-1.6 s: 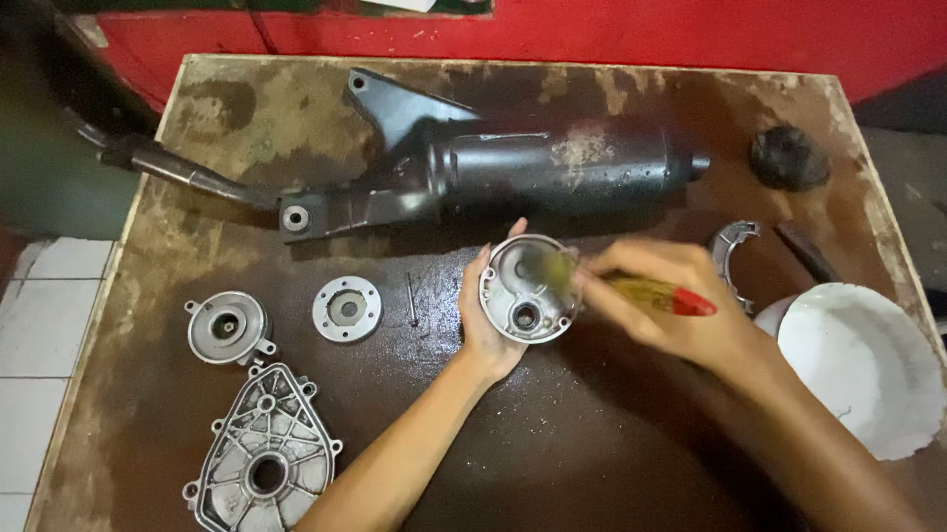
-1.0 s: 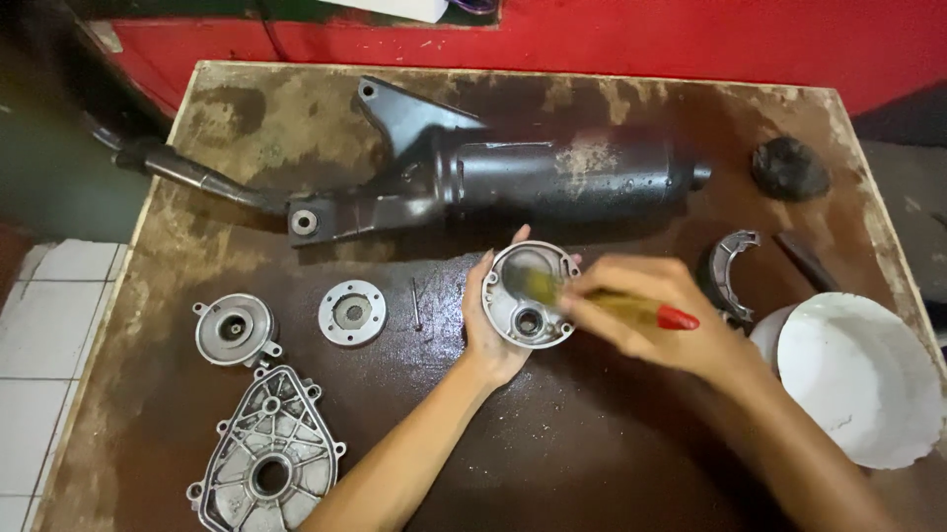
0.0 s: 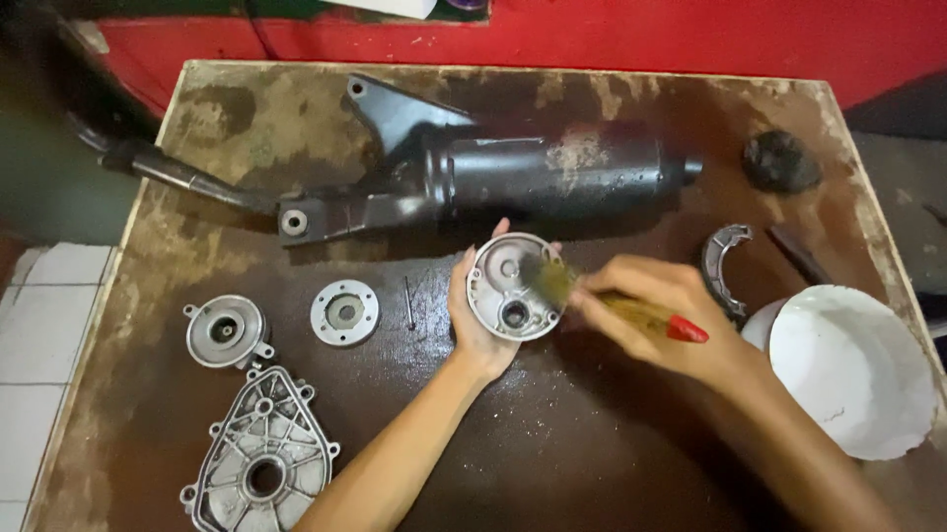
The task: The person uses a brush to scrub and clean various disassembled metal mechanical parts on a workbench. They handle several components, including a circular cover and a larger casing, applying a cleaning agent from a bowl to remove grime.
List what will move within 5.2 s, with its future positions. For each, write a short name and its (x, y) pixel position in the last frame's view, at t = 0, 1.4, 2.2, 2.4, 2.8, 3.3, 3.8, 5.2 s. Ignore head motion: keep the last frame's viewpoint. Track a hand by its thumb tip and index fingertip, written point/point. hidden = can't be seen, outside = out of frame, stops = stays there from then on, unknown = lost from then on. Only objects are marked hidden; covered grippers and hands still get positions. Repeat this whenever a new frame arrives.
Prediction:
paintbrush with red-tipped handle: (610, 301) (612, 299) (609, 305) (594, 315) (591, 307) (596, 318) (599, 333) (636, 309)
round metal cover with off-center hole: (516, 287) (531, 294) (532, 309) (529, 306) (533, 310) (535, 311) stops
left hand: (466, 248)/(512, 218) (494, 251)/(529, 230) (553, 377)/(491, 262) (550, 370)/(492, 265) (545, 371)/(497, 267) (539, 378)/(509, 263) stops
right hand: (579, 304)/(584, 291) (585, 298)/(586, 291) (586, 304)/(590, 297) (571, 319)/(570, 311) (567, 312)/(568, 310) (572, 325)/(569, 321) (570, 343)/(569, 333) (610, 300)/(612, 292)

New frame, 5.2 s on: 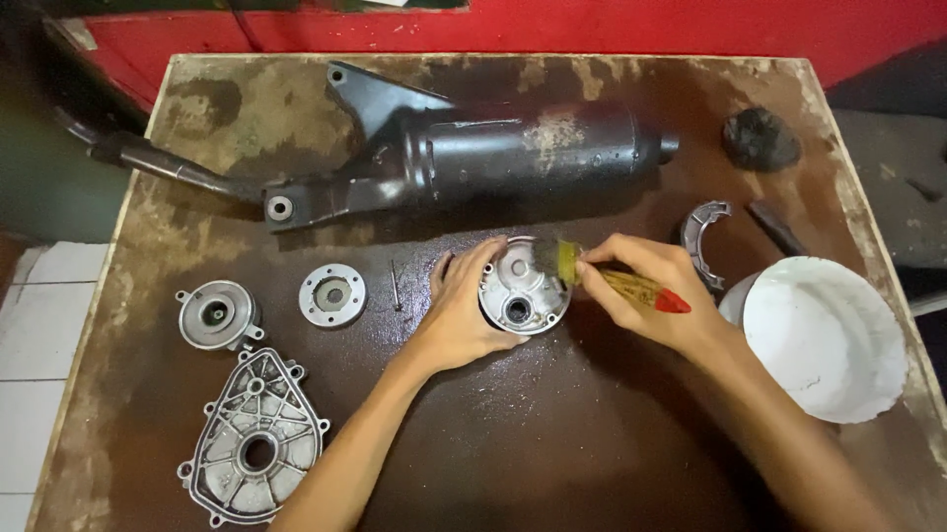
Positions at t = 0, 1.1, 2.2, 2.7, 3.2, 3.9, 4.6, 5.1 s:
paintbrush with red-tipped handle: (610, 278) (585, 292) (617, 310) (617, 306) (621, 298) (625, 304) (578, 310) (574, 307)
right hand: (585, 271)/(587, 263) (563, 299)/(559, 289) (591, 310)/(588, 305) (591, 308)/(589, 300) (596, 298)/(593, 289) (599, 307)/(608, 299) (549, 312)/(560, 305) (548, 307)/(557, 305)

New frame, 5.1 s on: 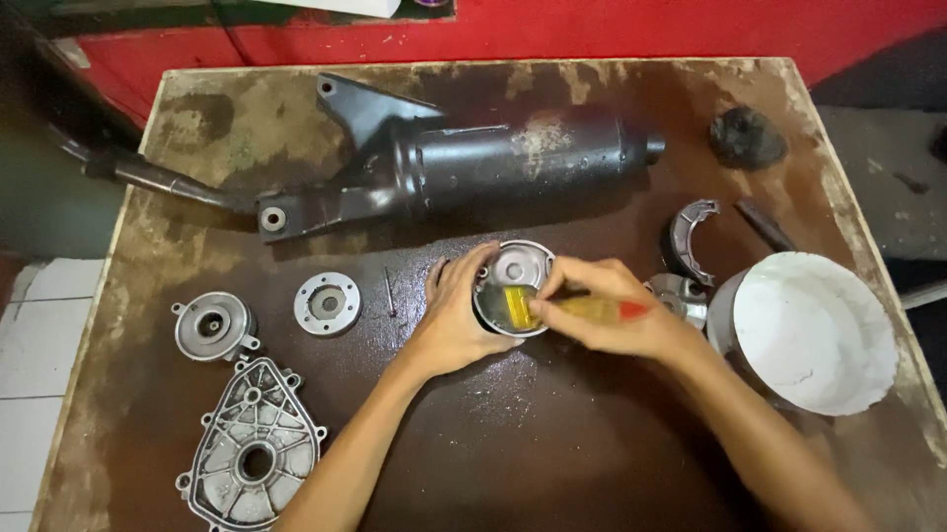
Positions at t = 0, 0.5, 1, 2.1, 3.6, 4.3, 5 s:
paintbrush with red-tipped handle: (565, 307) (581, 313) (588, 314) (618, 296) (605, 294) (612, 283) (580, 318)
right hand: (539, 308)/(549, 305) (556, 316)/(563, 314) (564, 318)/(569, 313) (593, 290)/(605, 285) (578, 284)/(588, 282) (586, 269)/(596, 265) (557, 318)/(558, 309)

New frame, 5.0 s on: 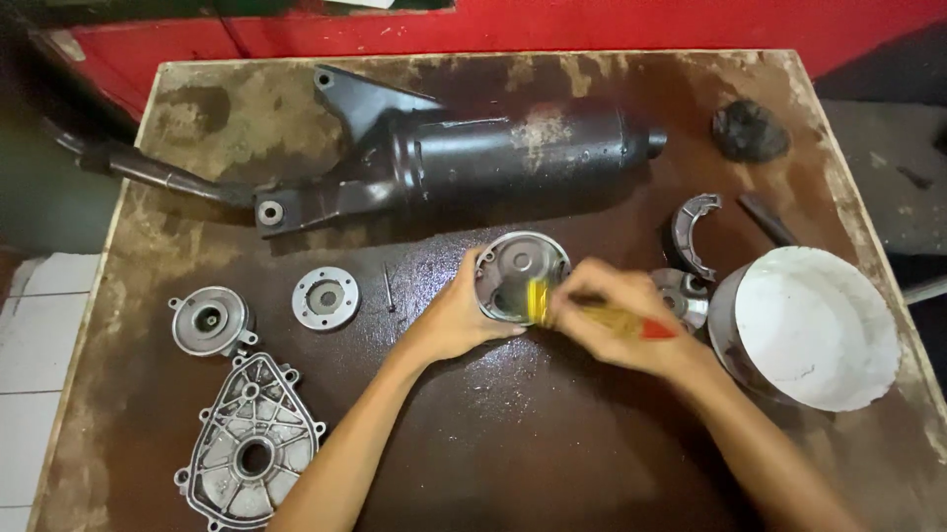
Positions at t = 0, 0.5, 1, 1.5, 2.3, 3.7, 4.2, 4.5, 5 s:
paintbrush with red-tipped handle: (583, 315) (568, 310) (565, 314) (589, 325) (619, 312) (617, 299) (613, 299) (600, 319) (600, 298)
left hand: (522, 335)/(493, 248) (525, 337)/(494, 255) (528, 337)/(493, 255) (524, 339)/(492, 261) stops
right hand: (560, 314)/(561, 306) (540, 307)/(547, 296) (546, 322)/(542, 315) (566, 330)/(565, 322) (595, 313)/(596, 305) (589, 292)/(594, 287) (584, 291)/(596, 286) (576, 314)/(585, 307) (575, 293)/(585, 288)

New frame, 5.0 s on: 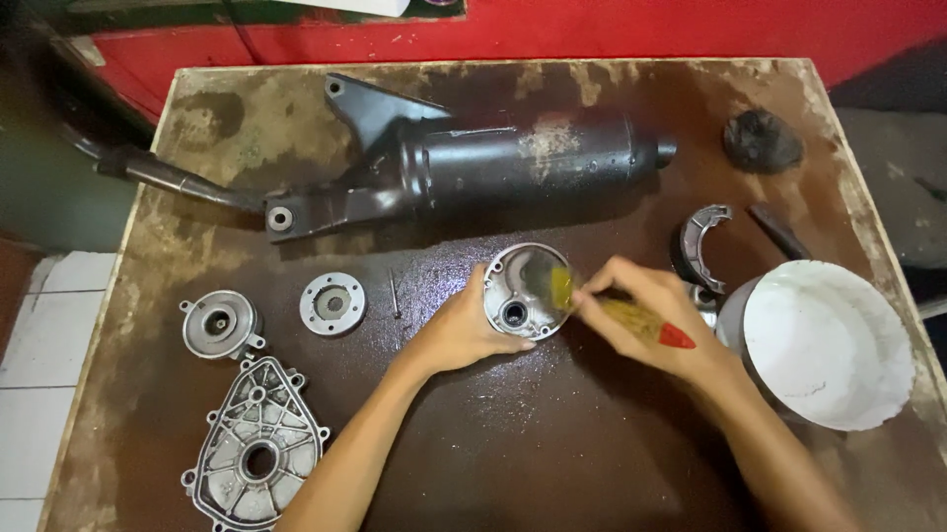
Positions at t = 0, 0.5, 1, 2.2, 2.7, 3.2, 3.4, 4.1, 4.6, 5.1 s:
paintbrush with red-tipped handle: (605, 306) (596, 316) (610, 300) (593, 325) (586, 317) (390, 312) (251, 354) (306, 385) (344, 393) (541, 339)
round metal cover with off-center hole: (528, 291) (528, 289) (528, 288) (528, 285) (518, 283) (323, 297) (185, 366) (157, 427) stops
large ribbed metal casing: (257, 446) (257, 446) (257, 446) (257, 446) (257, 446) (257, 446) (257, 446) (219, 445) (288, 422) (488, 351)
left hand: (530, 353)/(503, 271) (529, 352)/(499, 273) (531, 350)/(501, 273) (529, 350)/(496, 262) (523, 342)/(490, 256) (276, 285)/(286, 274) (127, 359)/(124, 347) (230, 429)/(206, 418) (315, 506)/(231, 427) (483, 436)/(431, 357)
right hand: (580, 300)/(590, 296) (572, 312)/(579, 306) (588, 290)/(595, 286) (571, 326)/(576, 319) (561, 310)/(567, 300) (368, 318)/(358, 293) (220, 383)/(205, 346) (279, 395)/(281, 370) (319, 391)/(315, 373) (522, 335)/(514, 316)

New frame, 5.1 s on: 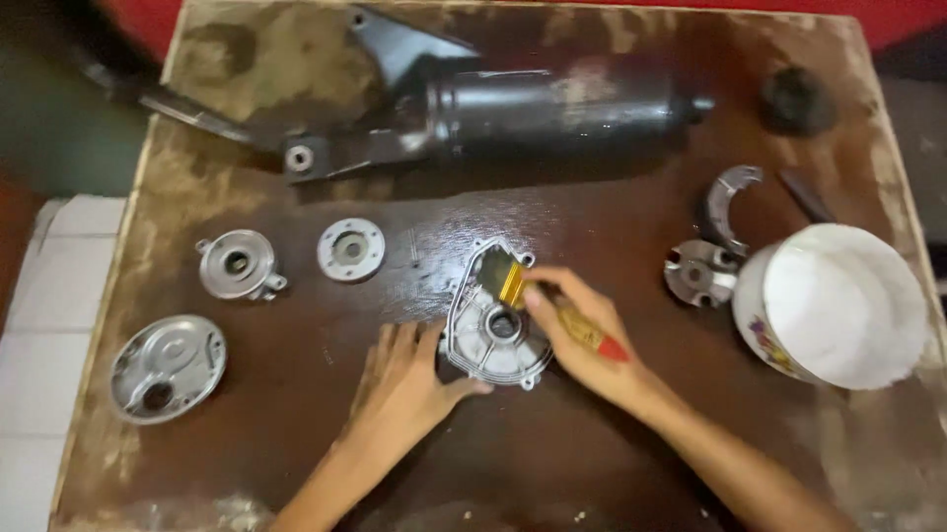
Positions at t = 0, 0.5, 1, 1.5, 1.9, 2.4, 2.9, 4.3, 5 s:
paintbrush with red-tipped handle: (550, 306) (860, 271) (795, 287) (595, 242) (591, 257) (598, 262) (632, 242) (655, 212) (647, 218)
large ribbed metal casing: (497, 316) (533, 269) (566, 269) (551, 273) stops
left hand: (487, 398)/(437, 319) (496, 346)/(440, 253) (529, 354)/(521, 223) (533, 354)/(508, 219) (534, 353)/(500, 222) (535, 356)/(503, 223) stops
right hand: (532, 301)/(524, 282) (826, 248)/(840, 251) (755, 249)/(766, 244) (566, 236)/(572, 237) (567, 241)/(572, 242) (577, 239)/(579, 240) (601, 234)/(598, 238) (619, 195)/(620, 205) (614, 199)/(612, 221)

